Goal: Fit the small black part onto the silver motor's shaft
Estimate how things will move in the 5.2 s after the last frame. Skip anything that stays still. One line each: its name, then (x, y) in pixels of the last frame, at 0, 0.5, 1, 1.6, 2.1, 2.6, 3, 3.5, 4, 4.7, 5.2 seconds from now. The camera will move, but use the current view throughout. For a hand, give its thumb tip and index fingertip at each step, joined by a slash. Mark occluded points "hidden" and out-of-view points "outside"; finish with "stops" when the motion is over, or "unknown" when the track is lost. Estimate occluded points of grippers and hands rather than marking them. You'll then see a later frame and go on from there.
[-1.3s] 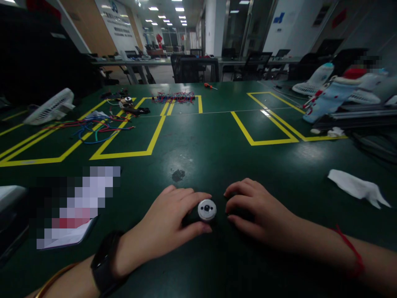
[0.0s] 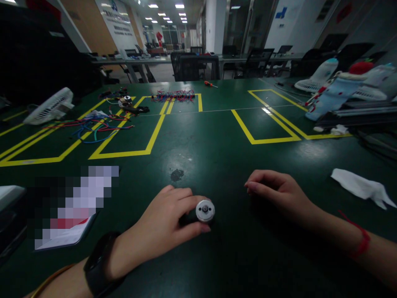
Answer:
small black ring-shaped part: (205, 209) (205, 209) (205, 209) (205, 209) (205, 209) (205, 209) (205, 209) (205, 209) (205, 208) (227, 212) (228, 213)
left hand: (209, 229)/(210, 205) (208, 228)/(211, 205) (208, 228)/(211, 205) (209, 228)/(210, 205) (209, 228)/(210, 206) (208, 227)/(211, 205) (208, 230)/(211, 206) (209, 228)/(210, 205) (209, 227)/(206, 212) (210, 228)/(210, 206) (208, 228)/(210, 205)
right hand: (249, 186)/(248, 189) (249, 186)/(245, 187) (251, 183)/(244, 178) (250, 184)/(243, 180) (249, 186)/(242, 181) (249, 187)/(242, 184) (248, 189)/(242, 185) (245, 188)/(239, 186) (208, 213)/(204, 207) (233, 217)/(227, 215) (252, 170)/(250, 170)

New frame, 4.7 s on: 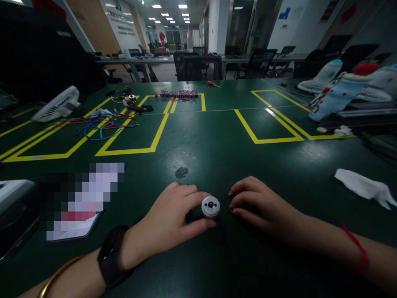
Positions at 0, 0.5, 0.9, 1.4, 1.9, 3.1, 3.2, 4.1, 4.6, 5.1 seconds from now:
small black ring-shaped part: (231, 209) (232, 210) (232, 210) (232, 210) (220, 195) (211, 205) (211, 205) (211, 205) (211, 205) (218, 196)
right hand: (237, 214)/(232, 212) (256, 168)/(254, 168) (254, 172)/(252, 172) (242, 212)/(234, 199) (229, 201)/(221, 198) (255, 179)/(255, 185) (254, 180)/(255, 187) (256, 178)/(256, 183) (239, 209)/(231, 207) (226, 201)/(218, 198)

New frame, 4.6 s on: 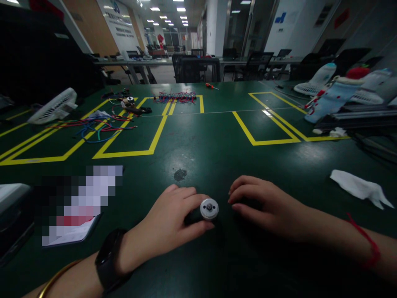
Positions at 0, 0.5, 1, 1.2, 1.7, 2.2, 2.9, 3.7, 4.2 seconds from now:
small black ring-shaped part: (210, 207) (216, 199) (231, 214) (232, 213) (234, 214) (234, 214) (234, 214) (231, 207) (209, 206)
left hand: (212, 226)/(213, 207) (213, 225)/(211, 210) (213, 226)/(213, 207) (212, 226)/(213, 206) (212, 227)/(214, 206) (212, 226)/(214, 205) (211, 225)/(213, 205) (213, 226)/(213, 207) (211, 225)/(207, 213)
right hand: (237, 211)/(229, 209) (224, 203)/(217, 200) (238, 216)/(231, 213) (239, 219)/(230, 213) (256, 173)/(255, 173) (255, 176)/(254, 175) (254, 184)/(252, 185) (236, 213)/(231, 210) (215, 212)/(208, 207)

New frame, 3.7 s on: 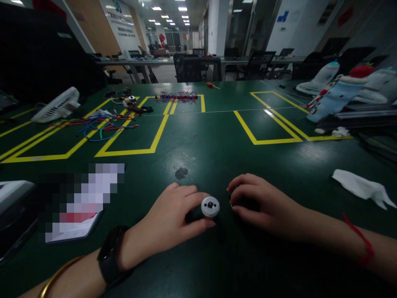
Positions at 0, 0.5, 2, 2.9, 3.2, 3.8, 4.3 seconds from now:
small black ring-shaped part: (231, 205) (210, 204) (209, 205) (209, 205) (210, 204) (231, 209) (231, 210)
left hand: (214, 224)/(214, 205) (211, 223)/(207, 211) (212, 223)/(213, 203) (212, 225)/(213, 205) (210, 222)/(208, 210) (213, 223)/(213, 204) (212, 223)/(212, 204)
right hand: (237, 211)/(232, 208) (215, 210)/(209, 205) (257, 171)/(255, 171) (234, 206)/(229, 204) (216, 212)/(207, 205) (239, 213)/(231, 210) (238, 215)/(229, 210)

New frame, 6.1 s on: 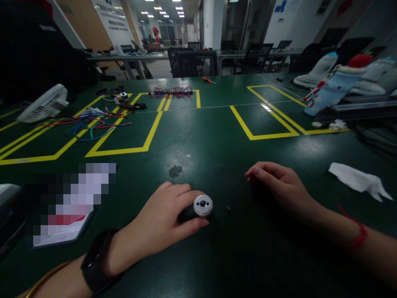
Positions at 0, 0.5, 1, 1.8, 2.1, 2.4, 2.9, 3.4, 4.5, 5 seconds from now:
small black ring-shaped part: (228, 208) (228, 208) (228, 208) (225, 208) (214, 203) (203, 199) (204, 203) stops
left hand: (206, 222)/(209, 201) (206, 223)/(209, 202) (207, 223)/(208, 201) (207, 222)/(207, 203) (205, 221)/(204, 207) (205, 222)/(203, 210) (206, 222)/(205, 206) (207, 223)/(208, 204) (194, 225)/(198, 198) (196, 225)/(196, 203)
right hand: (252, 168)/(247, 176) (251, 170)/(247, 178) (246, 175)/(245, 184) (230, 211)/(225, 208) (202, 210)/(197, 204) (206, 206)/(202, 202) (215, 205)/(211, 206) (243, 179)/(241, 184) (236, 196)/(233, 198) (206, 209)/(199, 204)

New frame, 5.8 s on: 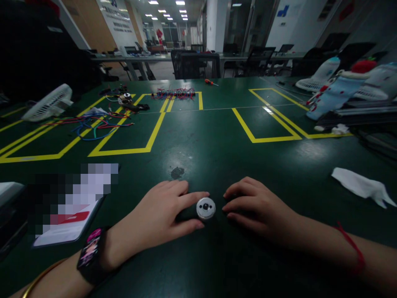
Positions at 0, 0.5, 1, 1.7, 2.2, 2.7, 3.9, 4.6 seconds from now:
small black ring-shaped part: (225, 214) (228, 214) (228, 214) (228, 214) (205, 205) (206, 206) (206, 206) (214, 199)
left hand: (201, 222)/(209, 195) (204, 227)/(207, 185) (206, 222)/(214, 198) (207, 223)/(215, 201) (208, 223)/(214, 203) (207, 223)/(215, 200) (205, 222)/(214, 200) (207, 223)/(215, 204)
right hand: (233, 217)/(224, 213) (240, 199)/(230, 197) (244, 188)/(238, 190) (236, 221)/(226, 213) (208, 211)/(204, 206) (245, 186)/(244, 189) (243, 185)/(241, 191) (219, 203)/(216, 201)

